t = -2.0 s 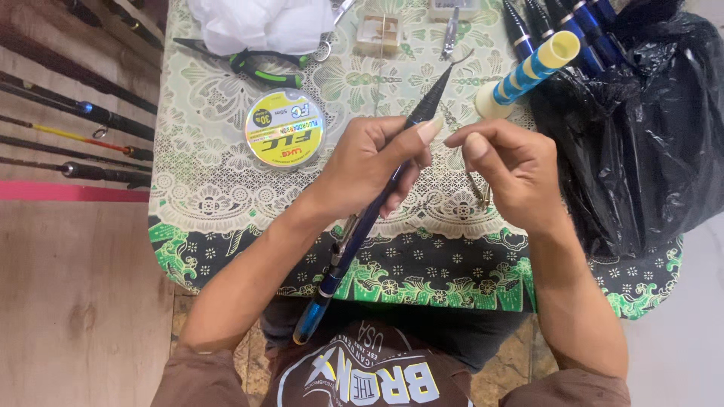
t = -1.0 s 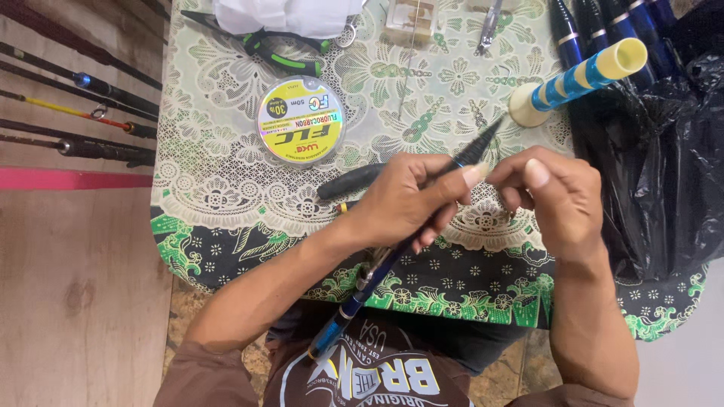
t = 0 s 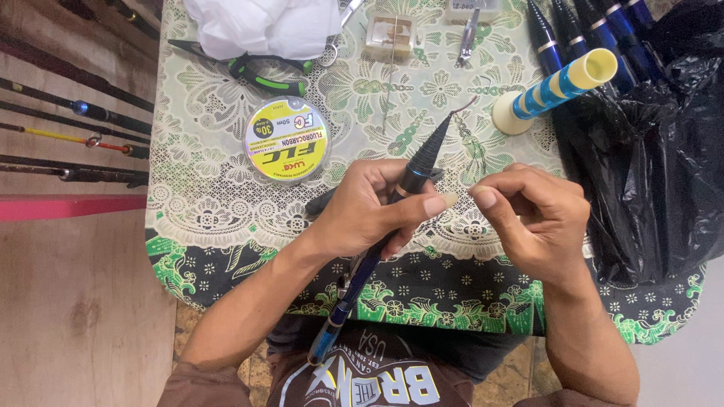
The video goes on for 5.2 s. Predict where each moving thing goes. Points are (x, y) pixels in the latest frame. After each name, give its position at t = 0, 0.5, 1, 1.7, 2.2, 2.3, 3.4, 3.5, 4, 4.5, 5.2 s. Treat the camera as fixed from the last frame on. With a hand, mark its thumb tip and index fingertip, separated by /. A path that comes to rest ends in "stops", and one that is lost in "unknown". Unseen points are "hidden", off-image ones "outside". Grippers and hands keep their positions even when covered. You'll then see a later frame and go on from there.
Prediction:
blue telescopic fishing rod: (382, 235) (387, 236) (396, 236) (407, 238) (408, 238) (408, 239) (409, 239) (409, 239) (409, 239) (415, 242) (409, 236)
left hand: (446, 203)/(425, 209) (444, 211)/(422, 198) (442, 198)/(433, 214) (444, 212)/(455, 203) (445, 213)/(460, 199) (446, 221)/(453, 203) (451, 223)/(444, 194) (452, 222)/(438, 199) (456, 225)/(431, 196) (452, 228)/(436, 209) (460, 227)/(420, 192)
right hand: (478, 189)/(476, 197) (482, 190)/(482, 201) (485, 189)/(486, 200) (497, 196)/(495, 207) (502, 203)/(498, 211) (508, 204)/(504, 213) (503, 207)/(499, 213) (503, 207)/(502, 213) (513, 206)/(507, 212) (504, 204)/(501, 213) (512, 213)/(510, 222)

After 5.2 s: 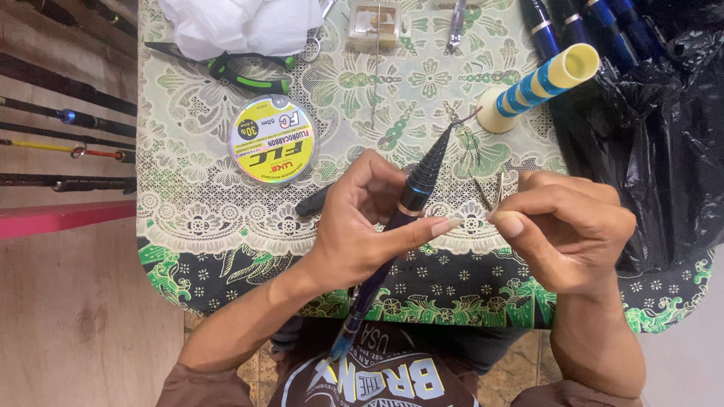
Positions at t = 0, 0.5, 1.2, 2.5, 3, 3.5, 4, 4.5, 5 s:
blue telescopic fishing rod: (393, 240) (388, 239) (395, 245) (389, 243) (390, 240) (388, 243) (384, 243) (378, 248) (364, 268)
left hand: (445, 228)/(403, 193) (439, 214)/(401, 192) (442, 232)/(412, 210) (450, 239)/(422, 211) (449, 229)/(418, 197) (442, 223)/(418, 222) (434, 215)/(400, 238) (431, 222)/(394, 244) (427, 223)/(394, 244)
right hand: (499, 212)/(499, 220) (501, 220)/(498, 224) (497, 209)/(501, 217) (493, 224)/(500, 232) (496, 223)/(502, 227) (484, 215)/(490, 223) (474, 213)/(481, 221) (500, 163)/(468, 144) (374, 80)/(393, 93)

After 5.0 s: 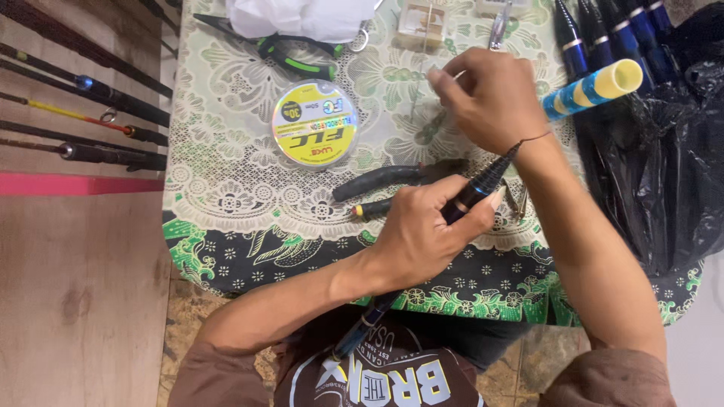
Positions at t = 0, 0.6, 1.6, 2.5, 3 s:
blue telescopic fishing rod: (425, 245) (414, 248) (415, 243) (431, 241) (439, 240)
long thin metal needle: (420, 70) hidden (397, 138) (556, 148) (586, 275)
left hand: (497, 204)/(455, 225) (482, 205)/(461, 216) (477, 199)/(456, 215) (498, 213)/(456, 230) (500, 218)/(457, 231)
right hand: (430, 72)/(444, 88) (400, 105)/(406, 113) (390, 139)/(397, 142) (576, 158)/(578, 168) (596, 287)/(613, 281)

